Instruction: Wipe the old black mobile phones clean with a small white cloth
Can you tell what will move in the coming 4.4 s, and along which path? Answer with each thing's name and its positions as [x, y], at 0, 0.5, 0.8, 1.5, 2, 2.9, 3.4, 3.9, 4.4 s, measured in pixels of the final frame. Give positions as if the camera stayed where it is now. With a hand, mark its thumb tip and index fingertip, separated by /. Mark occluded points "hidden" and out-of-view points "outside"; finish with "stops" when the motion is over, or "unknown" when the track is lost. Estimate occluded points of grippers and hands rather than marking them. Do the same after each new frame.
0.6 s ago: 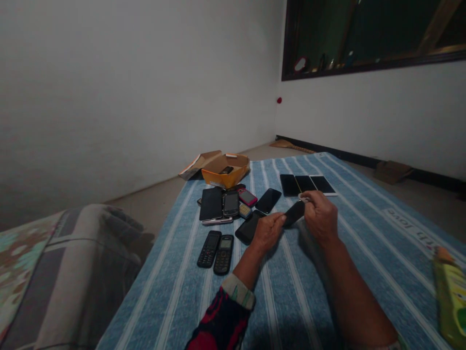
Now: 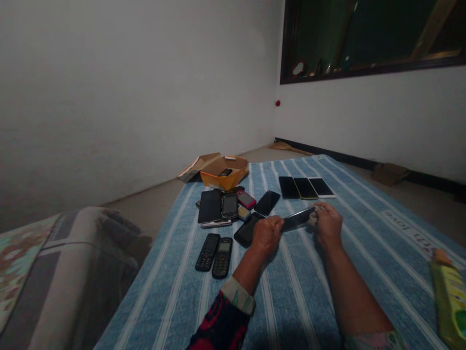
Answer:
black smartphone: [296, 220] [296, 223] [292, 225] [293, 224] [289, 226] [287, 227] [297, 224] [291, 226] [298, 223]
left hand: [282, 222]/[283, 232] [284, 224]/[287, 233] [284, 223]/[287, 233] [283, 223]/[287, 232] [273, 226]/[277, 235] stops
right hand: [316, 209]/[313, 205] [315, 211]/[314, 208] [298, 218]/[291, 218] [289, 222]/[282, 222] [300, 219]/[292, 218] [293, 222]/[284, 222] [279, 226]/[272, 226] [288, 224]/[279, 222] [277, 228]/[268, 225]

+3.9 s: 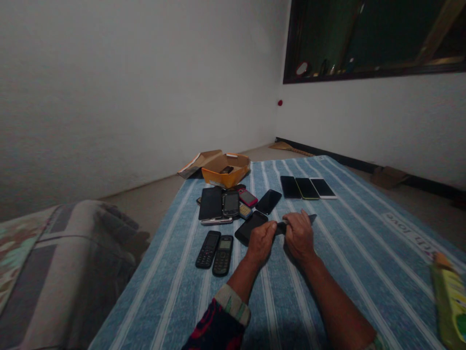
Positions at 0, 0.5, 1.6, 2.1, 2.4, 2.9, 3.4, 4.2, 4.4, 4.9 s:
right hand: [290, 223]/[281, 221] [279, 227]/[270, 223] [280, 227]/[271, 225] [285, 225]/[276, 223] [286, 224]/[277, 221] [281, 226]/[272, 225] [298, 221]/[289, 218] [300, 221]/[290, 216] [293, 223]/[284, 220] [294, 223]/[284, 219]

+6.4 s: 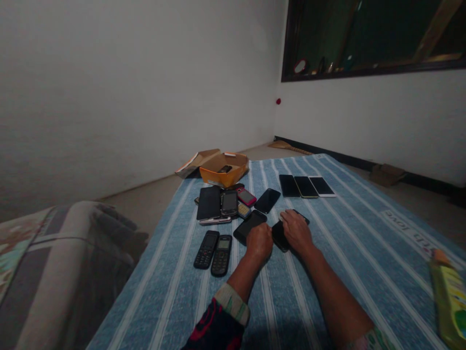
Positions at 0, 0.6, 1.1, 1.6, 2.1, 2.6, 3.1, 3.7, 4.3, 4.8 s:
small white cloth: hidden hidden hidden hidden [288, 221] [282, 228] [283, 218] [280, 227] [276, 233] [273, 242]
left hand: [268, 228]/[271, 234] [270, 230]/[270, 235] [291, 253]/[277, 231] [285, 251]/[279, 235] [281, 249]/[278, 236] [272, 240]/[279, 231] [278, 244]/[277, 228] [275, 246]/[276, 227] [271, 250]/[275, 228] [276, 249]/[273, 224]
right hand: [284, 219]/[278, 218] [284, 219]/[281, 217] [287, 218]/[282, 214] [290, 216]/[285, 214] [288, 231]/[283, 221] [274, 243]/[264, 229] [283, 227]/[277, 217] [277, 247]/[268, 232] [275, 251]/[264, 240] [276, 244]/[264, 228]

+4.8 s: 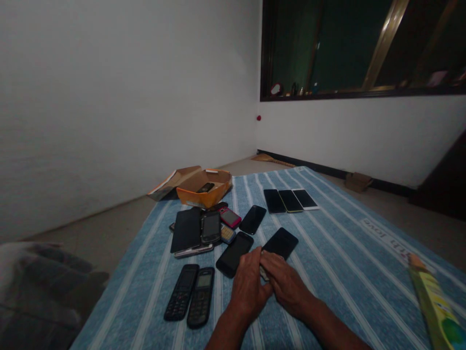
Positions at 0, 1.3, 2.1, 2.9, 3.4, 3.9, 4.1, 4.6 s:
black smartphone: [277, 248] [277, 247] [279, 247] [276, 255] [274, 257] [280, 248] stops
small white cloth: [264, 271] [265, 264] [267, 257] [280, 238] [273, 241] [267, 250] [267, 253] [278, 255]
left hand: [268, 278]/[263, 249] [267, 279]/[268, 257] [265, 280]/[265, 257] [269, 285]/[266, 256] [271, 283]/[266, 255] [270, 279]/[259, 247] [269, 278]/[259, 249] [270, 282]/[269, 260]
right hand: [267, 274]/[253, 256] [271, 263]/[262, 266] [267, 267]/[257, 261] [288, 238]/[280, 236] [278, 246]/[269, 242] [266, 261]/[255, 254] [267, 269]/[254, 260] [287, 266]/[272, 258]

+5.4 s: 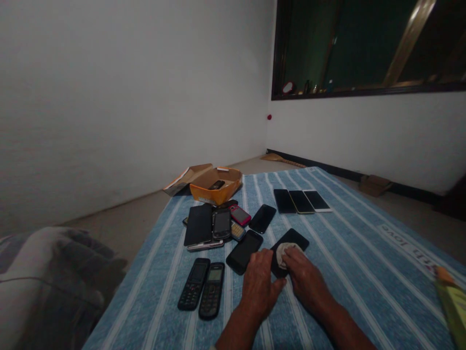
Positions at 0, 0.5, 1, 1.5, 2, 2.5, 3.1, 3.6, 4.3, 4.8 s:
black smartphone: [287, 249] [286, 251] [285, 242] [276, 233] [270, 241] [273, 234] [276, 239] [289, 247] [292, 255] [299, 263]
small white cloth: [285, 254] [306, 241] [305, 242] [272, 237] [279, 219] [273, 245] [280, 284] [314, 249] [334, 267] [352, 293]
left hand: [279, 279]/[278, 257] [281, 278]/[278, 258] [272, 256]/[271, 250] [260, 247]/[263, 239] [258, 247]/[262, 245] [258, 246]/[260, 242] [265, 251]/[266, 243] [282, 270]/[284, 259] [274, 279]/[270, 247] [275, 278]/[277, 243]
right hand: [294, 269]/[278, 257] [312, 250]/[302, 239] [312, 244]/[305, 235] [279, 246]/[268, 236] [284, 227]/[275, 218] [273, 257]/[266, 247] [290, 282]/[282, 290] [302, 223]/[307, 237] [316, 245]/[320, 254] [327, 262]/[336, 274]

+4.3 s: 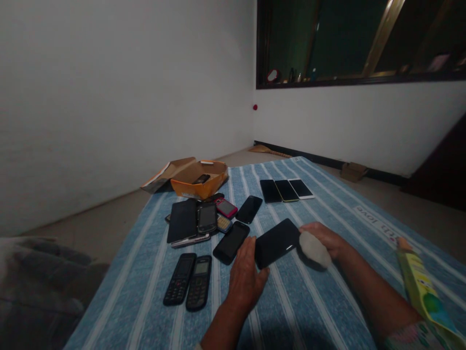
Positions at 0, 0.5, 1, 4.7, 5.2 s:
black smartphone: [277, 243] [283, 250] [285, 257] [300, 187] [300, 187]
small white cloth: [314, 250] [329, 271] [333, 282] [307, 197] [308, 205]
left hand: [260, 267]/[256, 238] [260, 266]/[261, 234] [261, 268]/[262, 234] [277, 250]/[277, 240] [277, 251]/[277, 239]
right hand: [298, 232]/[302, 239] [307, 246]/[316, 256] [308, 262]/[310, 267] [300, 188]/[304, 191] [301, 193]/[303, 198]

